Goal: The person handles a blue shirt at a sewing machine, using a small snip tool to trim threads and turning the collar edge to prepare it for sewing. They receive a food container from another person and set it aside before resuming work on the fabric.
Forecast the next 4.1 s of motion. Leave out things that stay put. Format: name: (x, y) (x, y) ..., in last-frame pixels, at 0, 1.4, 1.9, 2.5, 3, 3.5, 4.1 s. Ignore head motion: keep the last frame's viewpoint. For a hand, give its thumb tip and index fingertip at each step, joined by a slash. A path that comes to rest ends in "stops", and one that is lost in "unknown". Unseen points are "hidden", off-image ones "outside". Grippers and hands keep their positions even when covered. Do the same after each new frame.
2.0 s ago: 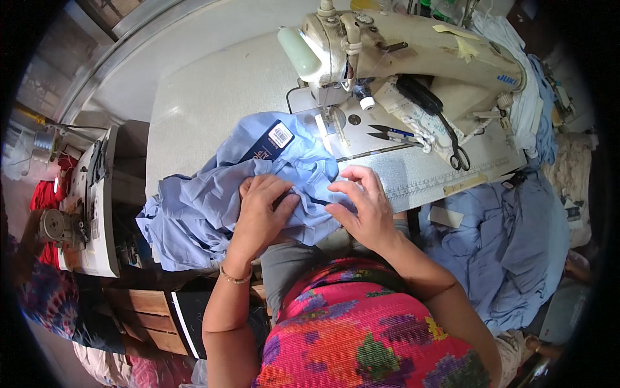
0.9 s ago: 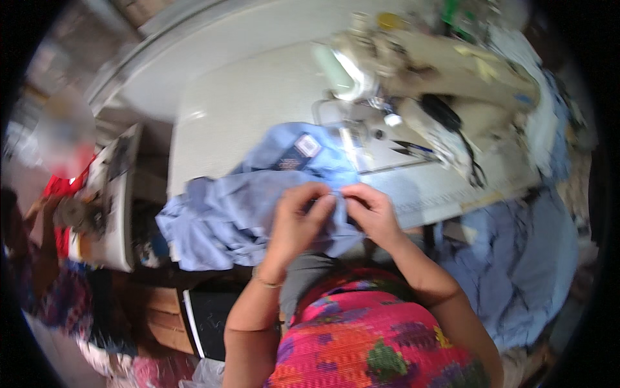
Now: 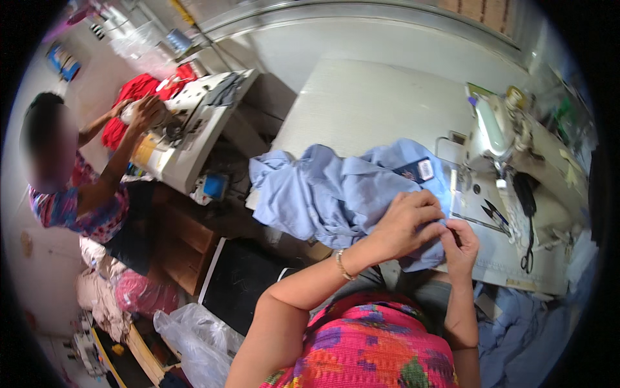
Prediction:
light blue shirt: (349, 192) (404, 216) (397, 219) (396, 218) (394, 215) (398, 218) (393, 216)
left hand: (437, 230)/(437, 216) (421, 188)/(414, 186) (415, 187)/(407, 185) (412, 190)/(405, 189) (411, 193)/(405, 191) (407, 195)/(401, 196) (393, 182)/(391, 183)
right hand: (441, 231)/(443, 224) (446, 246)/(439, 220) (440, 241)/(437, 229) (428, 245)/(429, 229) (426, 244)/(428, 241) (429, 243)/(436, 244) (428, 244)/(440, 216)

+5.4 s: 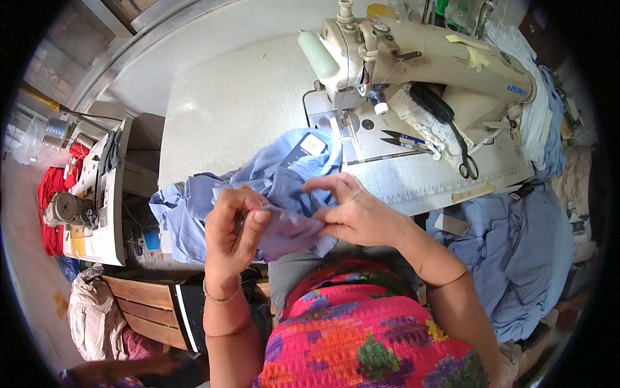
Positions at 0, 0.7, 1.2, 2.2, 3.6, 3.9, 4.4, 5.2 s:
light blue shirt: (260, 189) (231, 168) (258, 157) (259, 157) (266, 159) stops
blue-handled thread snips: (404, 141) (404, 141) (404, 141) (404, 141) (396, 143) (399, 139) (357, 177) (356, 179)
left hand: (263, 208)/(254, 207) (178, 125)/(167, 91) (329, 203)/(325, 185) (331, 192)/(334, 190) (336, 185)/(335, 187) (333, 186)/(336, 184) (335, 186)/(336, 186) (339, 185)/(337, 189)
right hand: (327, 232)/(318, 222) (324, 186)/(320, 184) (330, 190)/(328, 183) (318, 164)/(311, 148) (405, 152)/(396, 135) (406, 146)/(399, 135) (368, 185)/(365, 175) (374, 190)/(367, 179)

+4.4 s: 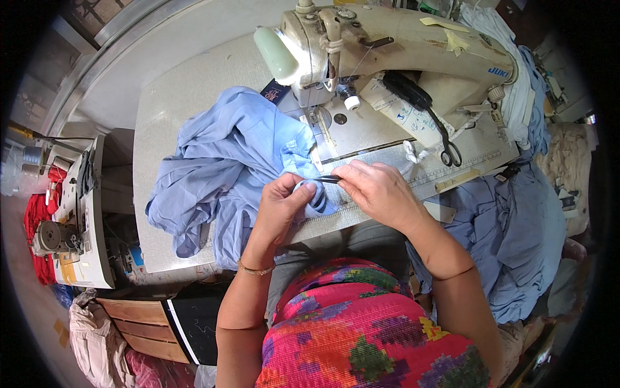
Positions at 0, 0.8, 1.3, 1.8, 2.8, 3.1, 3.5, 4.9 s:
blue-handled thread snips: (331, 178) (330, 180) (338, 182) (329, 183) (319, 183) (318, 182) (321, 182) (328, 184)
right hand: (344, 185)/(340, 174) (352, 189)/(342, 178) (341, 186)/(334, 176) (335, 189)/(333, 178) (324, 190)/(327, 181) (325, 190)/(328, 181) (323, 190)/(326, 180) (323, 192)/(327, 186)

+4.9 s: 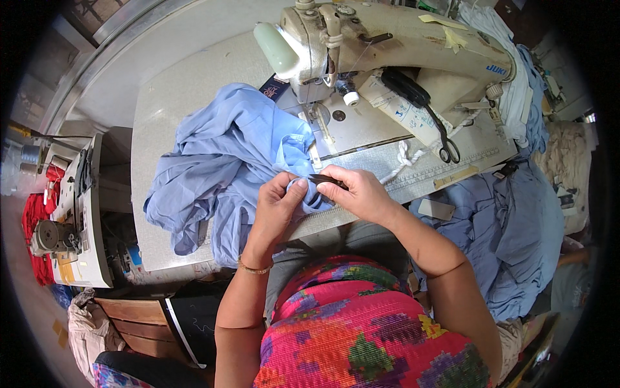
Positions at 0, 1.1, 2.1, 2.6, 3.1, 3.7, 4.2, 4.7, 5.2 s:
blue-handled thread snips: (327, 180) (316, 177) (313, 180) (334, 170) (365, 147) stops
left hand: (303, 182)/(310, 185) (300, 179)/(302, 193) (294, 173)/(298, 188) (298, 175)/(296, 186) (304, 184)/(306, 184) (319, 196)/(310, 175) (323, 186)/(316, 177) (320, 186)/(315, 180) (317, 186)/(316, 183)
right hand: (322, 189)/(326, 182) (320, 185)/(324, 175) (319, 185)/(324, 179) (326, 178)/(332, 167) (340, 172)/(333, 151) (332, 167)/(319, 169) (330, 172)/(323, 159) (327, 176)/(324, 170) (327, 176)/(324, 169)

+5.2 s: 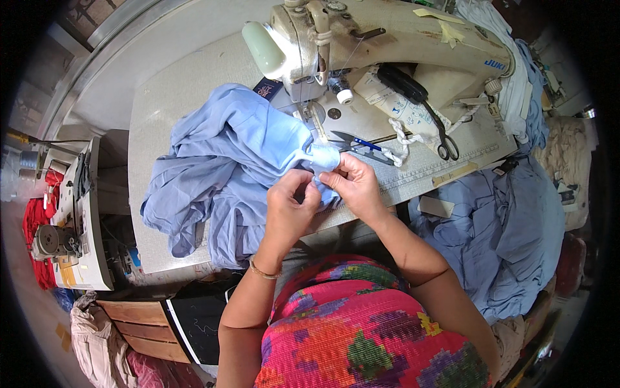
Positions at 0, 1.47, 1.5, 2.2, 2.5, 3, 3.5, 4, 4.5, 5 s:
blue-handled thread snips: (359, 145) (359, 145) (359, 145) (348, 156) (334, 180) (331, 178) (329, 176) (322, 176) stops
right hand: (322, 175)/(319, 168) (325, 166)/(322, 164) (331, 164)/(327, 160) (360, 168)/(353, 150) (341, 194)/(345, 178) (340, 192)/(341, 175) (334, 189)/(336, 176) stops

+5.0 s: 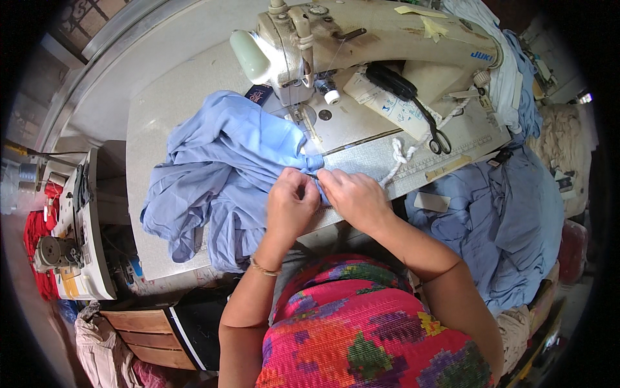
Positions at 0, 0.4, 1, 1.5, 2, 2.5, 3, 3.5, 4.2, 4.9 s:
light blue shirt: (231, 174) (232, 173) (232, 172) (231, 172) (233, 173) (234, 172) (244, 174) (237, 171) (229, 172) (232, 169)
blue-handled thread snips: (314, 176) (321, 176) (321, 176) (317, 173) (335, 166) (352, 124) (368, 129) stops
left hand: (309, 181)/(306, 184) (306, 180)/(304, 184) (307, 181)/(305, 181) (314, 183)/(313, 183) (309, 180)/(308, 183) (294, 175)/(297, 175) (329, 190)/(326, 184) (316, 201)/(304, 185) (279, 196)/(277, 180) (262, 191)/(263, 172)
right hand: (328, 188)/(328, 179) (328, 186)/(331, 178) (328, 187)/(331, 177) (323, 186)/(327, 173) (326, 177)/(328, 148) (352, 138)/(350, 117) (340, 179)/(338, 176) (398, 100)/(400, 98) (316, 190)/(300, 159) (317, 163)/(310, 140)

